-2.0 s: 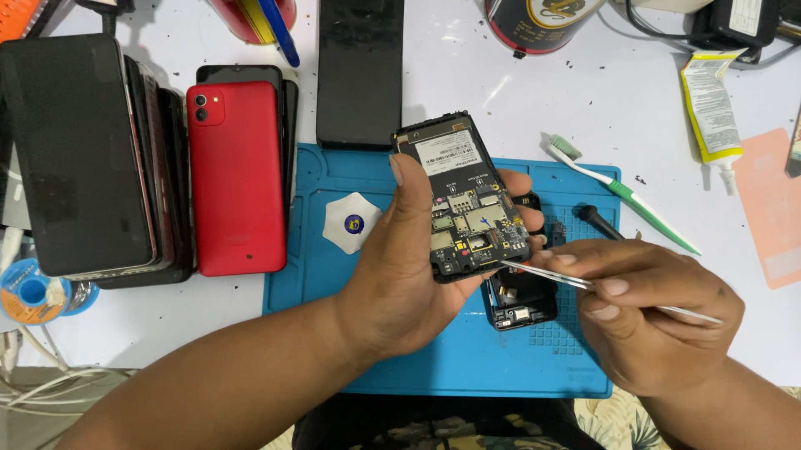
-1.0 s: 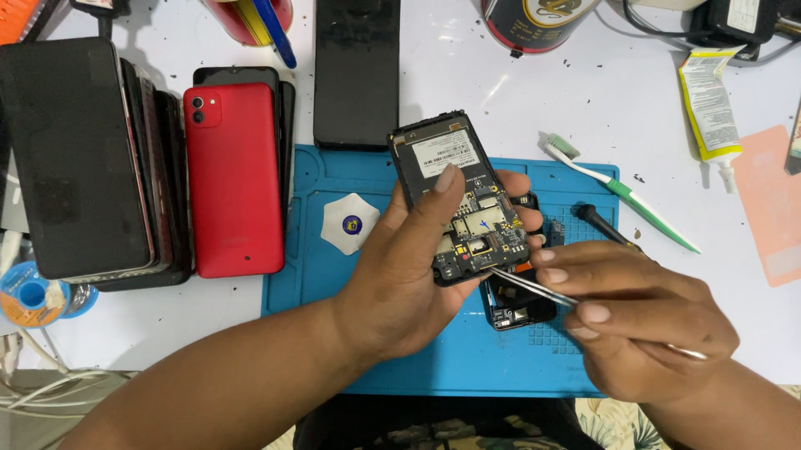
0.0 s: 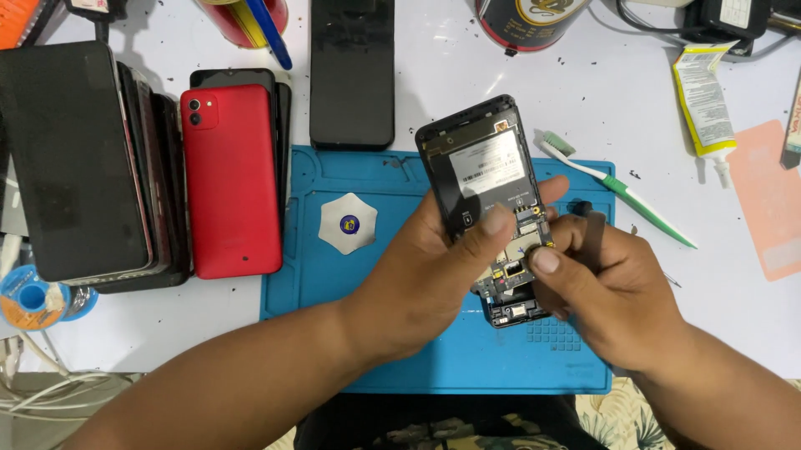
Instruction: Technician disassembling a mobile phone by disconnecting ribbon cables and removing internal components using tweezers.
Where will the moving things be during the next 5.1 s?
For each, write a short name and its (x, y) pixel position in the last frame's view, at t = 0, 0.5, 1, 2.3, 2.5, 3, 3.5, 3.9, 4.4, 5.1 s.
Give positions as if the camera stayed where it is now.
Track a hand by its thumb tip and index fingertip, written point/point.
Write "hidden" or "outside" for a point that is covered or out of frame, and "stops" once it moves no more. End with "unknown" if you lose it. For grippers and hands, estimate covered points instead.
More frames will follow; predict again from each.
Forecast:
black phone chassis with white label: (486, 194) (506, 192) (516, 200) (516, 270) (511, 243) (527, 241) (520, 227) (504, 223) (464, 189) (491, 209)
phone motherboard: (511, 250) (540, 243) (553, 248) (539, 233) (531, 203) (541, 204) (530, 190) (513, 184) (472, 146) (499, 169)
metal tweezers: (592, 250) (611, 237) (632, 239) (614, 215) (694, 229) hidden hidden hidden hidden hidden
small camera module with ribbon connector: hidden hidden hidden hidden hidden hidden (520, 288) (520, 288) (520, 288) (551, 272)
left hand: (511, 222)/(533, 164) (538, 265)/(556, 216) (544, 280)/(560, 248) (527, 244)/(526, 260) (508, 216)/(505, 242) (520, 215)/(525, 236) (509, 201)/(519, 219) (495, 198)/(508, 206) (452, 158)/(471, 153) (476, 178)/(488, 197)
right hand: (545, 255)/(553, 281) (575, 239)/(572, 261) (585, 244)/(575, 259) (578, 223)/(559, 233) (790, 180)/(673, 171) outside outside outside (696, 269)/(647, 315) (561, 286)/(562, 272)

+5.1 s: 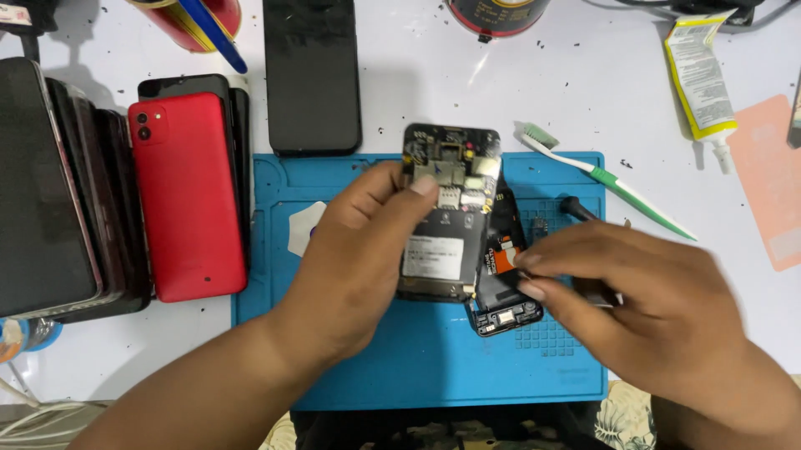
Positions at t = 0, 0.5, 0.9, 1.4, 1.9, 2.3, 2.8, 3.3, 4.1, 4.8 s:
black phone chassis with white label: (447, 214) (461, 260) (473, 288) (487, 289) (491, 288) (495, 299) (498, 300) stops
phone motherboard: (452, 170) (481, 216) (498, 253) (500, 256) (503, 256) (504, 271) (508, 274) stops
metal tweezers: hidden (650, 304) (649, 280) (668, 272) (661, 283) (611, 293) (613, 299) (610, 300) (608, 306) (600, 311)
small camera module with ribbon connector: (517, 278) (543, 284) (541, 255) (573, 244) (565, 250) (517, 260) (516, 266) stops
left hand: (428, 181)/(444, 200) (456, 225)/(464, 246) (478, 255)/(495, 266) (478, 261)/(485, 276) (485, 270)/(500, 264) (495, 282)/(482, 295) (498, 285)/(477, 301) (499, 287)/(474, 304) (501, 288)/(460, 307) (499, 289)/(454, 305)
right hand: (529, 292)/(529, 277) (544, 300)/(562, 284) (551, 266)/(568, 251) (573, 248)/(593, 227) (561, 253)/(583, 231) (526, 276)/(537, 241) (525, 281)/(538, 249) (525, 282)/(539, 248) (529, 283)/(542, 254) (527, 279)/(534, 248)

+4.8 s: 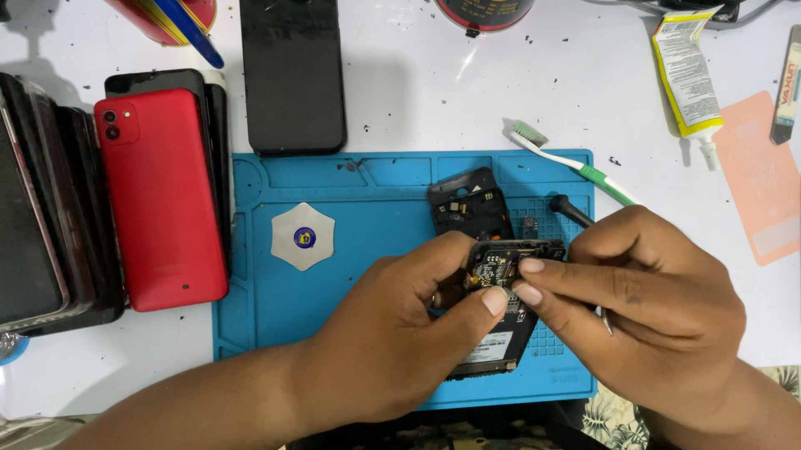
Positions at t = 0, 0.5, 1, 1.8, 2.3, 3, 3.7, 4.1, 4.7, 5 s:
black phone chassis with white label: (499, 311) (500, 320) (496, 332) (497, 333) (494, 337) (489, 275) (530, 268) (530, 313) (524, 335) (513, 330)
phone motherboard: (509, 283) (512, 290) (511, 301) (512, 304) (513, 308) (493, 243) (550, 277) (537, 281) (489, 260) (454, 242)
metal tweezers: (605, 319) (622, 295) (599, 283) (590, 277) (596, 277) (621, 266) (650, 253) (655, 264) (632, 275) (638, 263)
small camera module with ribbon connector: (516, 273) (518, 277) (518, 292) (514, 296) (516, 300) (496, 230) (516, 247) (532, 259) hidden hidden
left hand: (500, 295)/(453, 312) (501, 297)/(481, 313) (502, 295)/(473, 319) (503, 300)/(472, 322) (503, 305)/(484, 321) (494, 284)/(498, 210) (499, 314)/(522, 258) (516, 335)/(519, 203) (505, 309)/(517, 190) (485, 287)/(506, 189)
right hand: (528, 284)/(537, 253) (535, 286)/(538, 263) (530, 300)/(542, 267) (527, 302)/(541, 269) (529, 310)/(543, 278) (552, 250)/(557, 207) (583, 287)/(609, 266) (620, 294)/(618, 263) (597, 293)/(563, 243) (604, 285)/(570, 234)

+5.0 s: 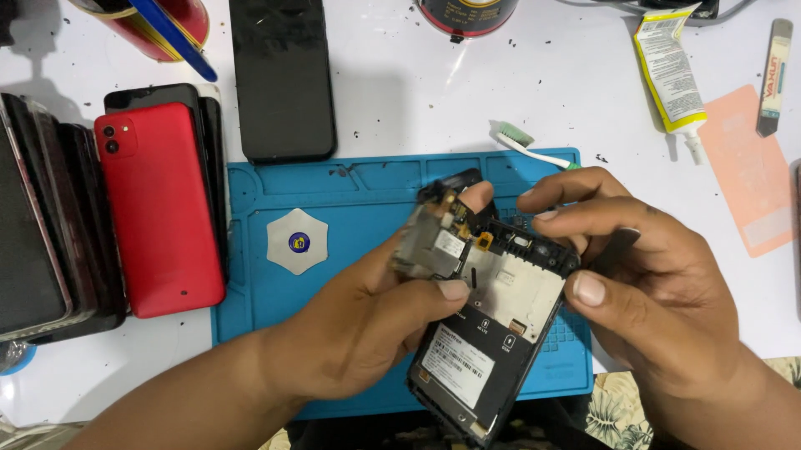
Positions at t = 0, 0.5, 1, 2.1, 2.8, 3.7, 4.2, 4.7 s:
black phone chassis with white label: (492, 325) (450, 276) (405, 211) (450, 269) (439, 272) (476, 353) (476, 364) (472, 369)
phone motherboard: (434, 241) (382, 205) (309, 166) (378, 200) (375, 191) (453, 257) (461, 266) (460, 268)
metal tweezers: (608, 256) (629, 231) (528, 239) hidden hidden (605, 227) (600, 248) (583, 261)
tiny black camera module: hidden hidden hidden hidden hidden (547, 230) (530, 257) (510, 265)
left hand: (461, 283)/(485, 189) (421, 228)/(443, 171) (347, 172)/(361, 116) (364, 197)/(421, 203) (324, 173)/(396, 179) (466, 286)/(501, 269) (472, 292)/(505, 287) (471, 290)/(509, 274)
right hand: (577, 278)/(545, 230) (606, 242)/(568, 202) (498, 242)/(488, 213) (471, 252)/(495, 219) (478, 252)/(480, 242) (561, 225)/(556, 215) (549, 259)/(543, 237) (525, 272)/(512, 246)

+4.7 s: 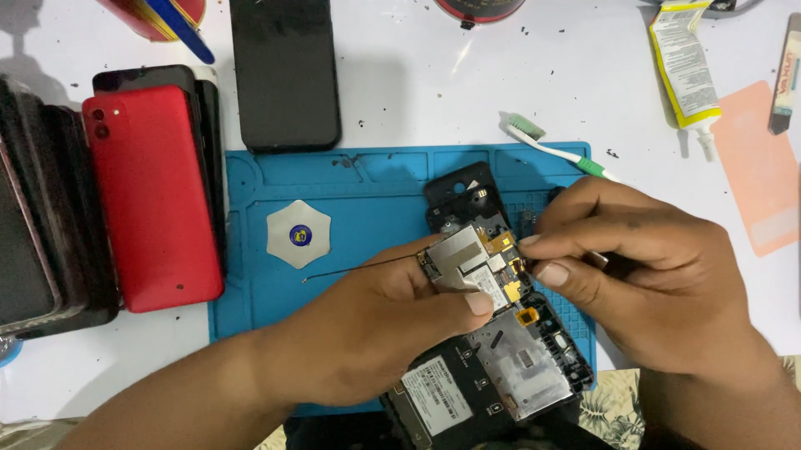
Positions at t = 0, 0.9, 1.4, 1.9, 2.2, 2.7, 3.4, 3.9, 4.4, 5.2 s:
black phone chassis with white label: (486, 371) (485, 365) (486, 369) (486, 355) (483, 350) (486, 356) (485, 356) (489, 367) (485, 365) (482, 361)
phone motherboard: (473, 266) (470, 254) (473, 260) (463, 243) (457, 237) (461, 242) (461, 242) (477, 259) (470, 256) (469, 254)
metal tweezers: (603, 261) (597, 267) (616, 251) (654, 239) (637, 232) (614, 215) (660, 222) (692, 205) (598, 252) (585, 249)
tiny black camera module: (526, 264) (517, 255) (521, 259) (512, 243) (498, 234) (509, 239) (509, 240) (522, 257) (516, 257) (510, 253)
left hand: (487, 290)/(523, 273) (487, 283)/(517, 282) (486, 283)/(511, 288) (480, 266)/(507, 270) (474, 262)/(502, 258) (481, 268)/(511, 258) (478, 267)/(507, 259) (492, 284)/(462, 333) (490, 281)/(489, 319) (488, 279)/(506, 284)
right hand: (540, 271)/(528, 244) (532, 263)/(523, 236) (562, 248)/(547, 222) (754, 223)/(676, 212) (718, 219)/(651, 211) (682, 182)/(631, 194) (748, 181)/(678, 188) (703, 189)/(650, 168) (525, 262)/(523, 252) (517, 256)/(513, 247)

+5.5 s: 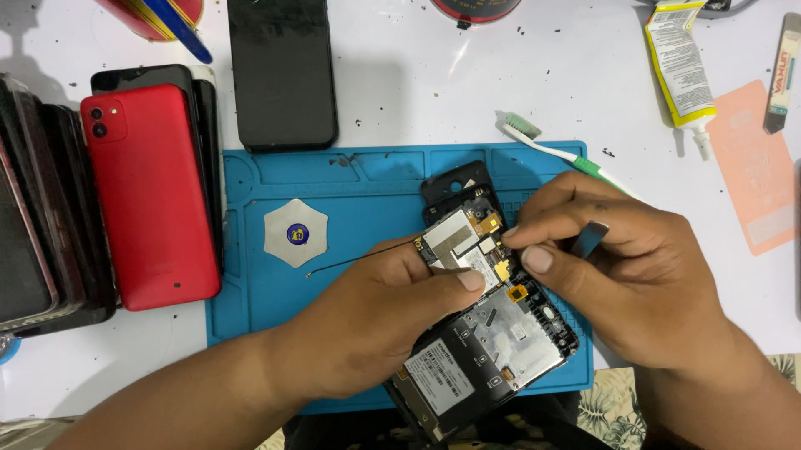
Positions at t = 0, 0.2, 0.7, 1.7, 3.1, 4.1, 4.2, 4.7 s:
metal tweezers: (583, 246) (588, 241) (581, 253) (555, 254) (550, 257) (572, 262) (574, 263) (571, 256)
left hand: (482, 274)/(502, 273) (483, 278)/(492, 300) (483, 274)/(501, 292) (481, 275)/(499, 276) (475, 274)/(495, 290) (479, 274)/(513, 267) stops
right hand: (525, 250)/(510, 241) (525, 257)/(511, 248) (516, 259)/(507, 242) (512, 256)/(511, 251) (504, 252)/(506, 249) (506, 256)/(527, 257) (507, 257)/(529, 258) (508, 256)/(527, 252)

